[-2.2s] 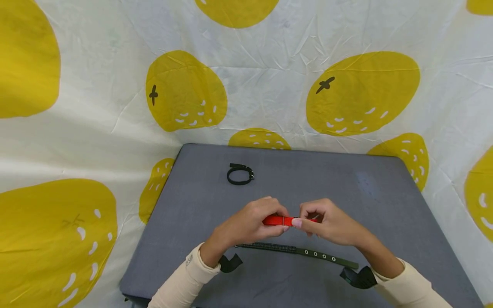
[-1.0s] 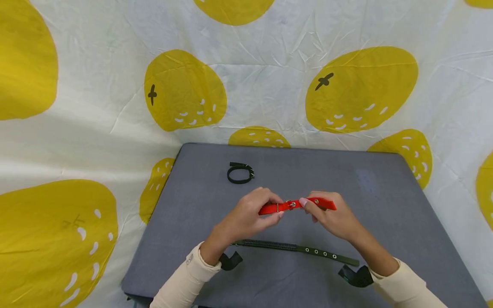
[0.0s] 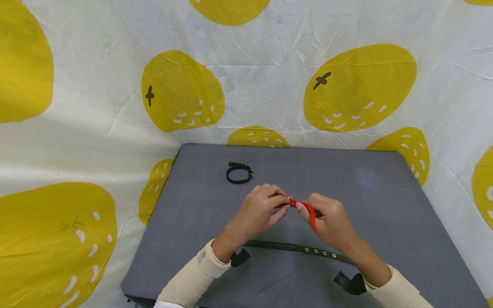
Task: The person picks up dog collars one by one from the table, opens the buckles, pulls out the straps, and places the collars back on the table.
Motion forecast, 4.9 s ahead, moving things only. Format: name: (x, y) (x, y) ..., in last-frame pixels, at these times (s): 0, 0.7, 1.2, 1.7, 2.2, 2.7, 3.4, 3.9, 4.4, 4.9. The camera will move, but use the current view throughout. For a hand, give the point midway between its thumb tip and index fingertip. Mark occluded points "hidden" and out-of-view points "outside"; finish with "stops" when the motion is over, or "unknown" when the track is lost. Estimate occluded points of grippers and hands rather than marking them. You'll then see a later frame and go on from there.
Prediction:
red dog collar: (296, 204) (300, 207) (301, 209) (296, 212) (287, 208) stops
left hand: (294, 207) (295, 209) (299, 215) (297, 221) (296, 218) (298, 214) (303, 222) stops
right hand: (306, 215) (309, 213) (314, 205) (311, 216) (303, 216) (306, 213) (307, 220) (310, 222) (313, 222) (307, 219)

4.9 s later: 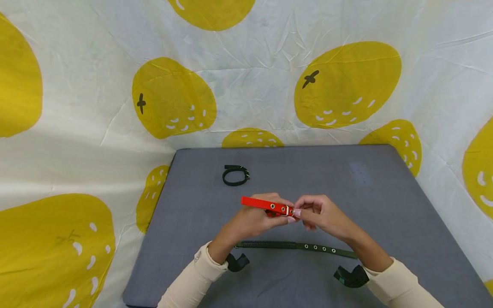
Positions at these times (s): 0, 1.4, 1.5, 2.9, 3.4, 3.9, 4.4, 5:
red dog collar: (277, 208) (279, 212) (280, 213) (283, 215) (285, 214) (286, 209) stops
right hand: (300, 216) (302, 219) (303, 219) (305, 220) (309, 216) (310, 212) (311, 213) (314, 210)

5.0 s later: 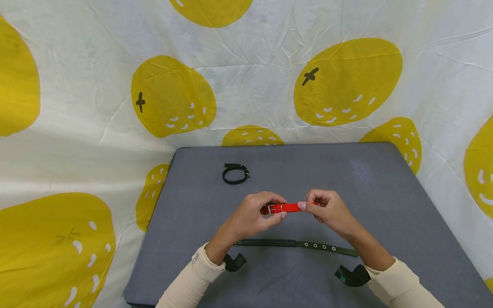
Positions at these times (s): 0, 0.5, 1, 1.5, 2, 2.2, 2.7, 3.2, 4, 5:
red dog collar: (287, 208) (287, 206) (287, 205) (289, 204) (288, 207) (290, 210) (294, 203) (292, 211) (288, 224) (286, 224)
left hand: (291, 212) (290, 209) (288, 209) (282, 208) (267, 196) (256, 189) (229, 190) (228, 201) (234, 219) (229, 221)
right hand: (313, 209) (315, 206) (317, 205) (321, 202) (324, 194) (332, 187) (349, 191) (353, 206) (358, 225) (357, 228)

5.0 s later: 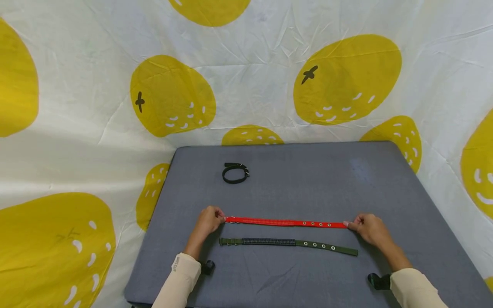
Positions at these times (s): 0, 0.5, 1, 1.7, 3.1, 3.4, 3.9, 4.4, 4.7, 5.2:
black dog collar: (236, 173) (236, 173) (236, 173) (237, 171) (245, 170) (253, 168) (275, 178) (282, 202) (284, 211) (287, 211)
left hand: (229, 220) (224, 216) (227, 186) (239, 166) (243, 164) (252, 162) (269, 176) (290, 204) (294, 210) (293, 212)
right hand: (357, 227) (356, 217) (321, 185) (250, 170) (258, 164) (269, 163) (294, 177) (299, 205) (300, 212) (305, 215)

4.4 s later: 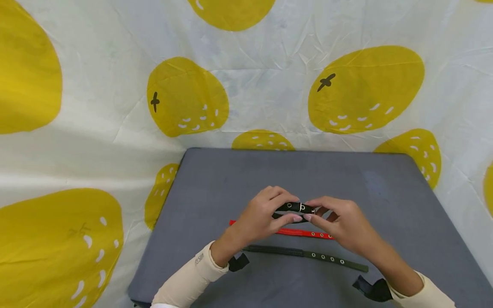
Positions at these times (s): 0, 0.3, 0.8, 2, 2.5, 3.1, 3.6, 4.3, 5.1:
black dog collar: (296, 210) (298, 219) (301, 221) (300, 225) stops
left hand: (303, 212) (307, 219) (306, 221) (307, 229) (306, 230) (305, 233) (306, 234) (307, 235) (304, 232)
right hand: (312, 214) (313, 222) (318, 226) (317, 234) (323, 235) (315, 232) (317, 233) (313, 234) (317, 231)

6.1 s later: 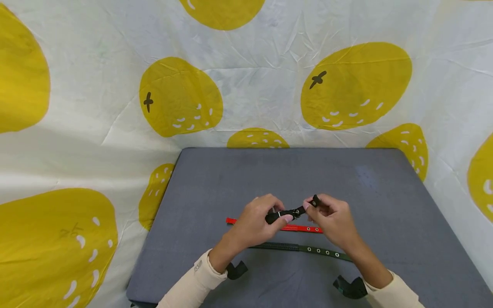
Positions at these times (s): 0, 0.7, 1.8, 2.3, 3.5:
black dog collar: (291, 213) (297, 207) (299, 210) (301, 206) (302, 204)
left hand: (292, 216) (299, 211) stops

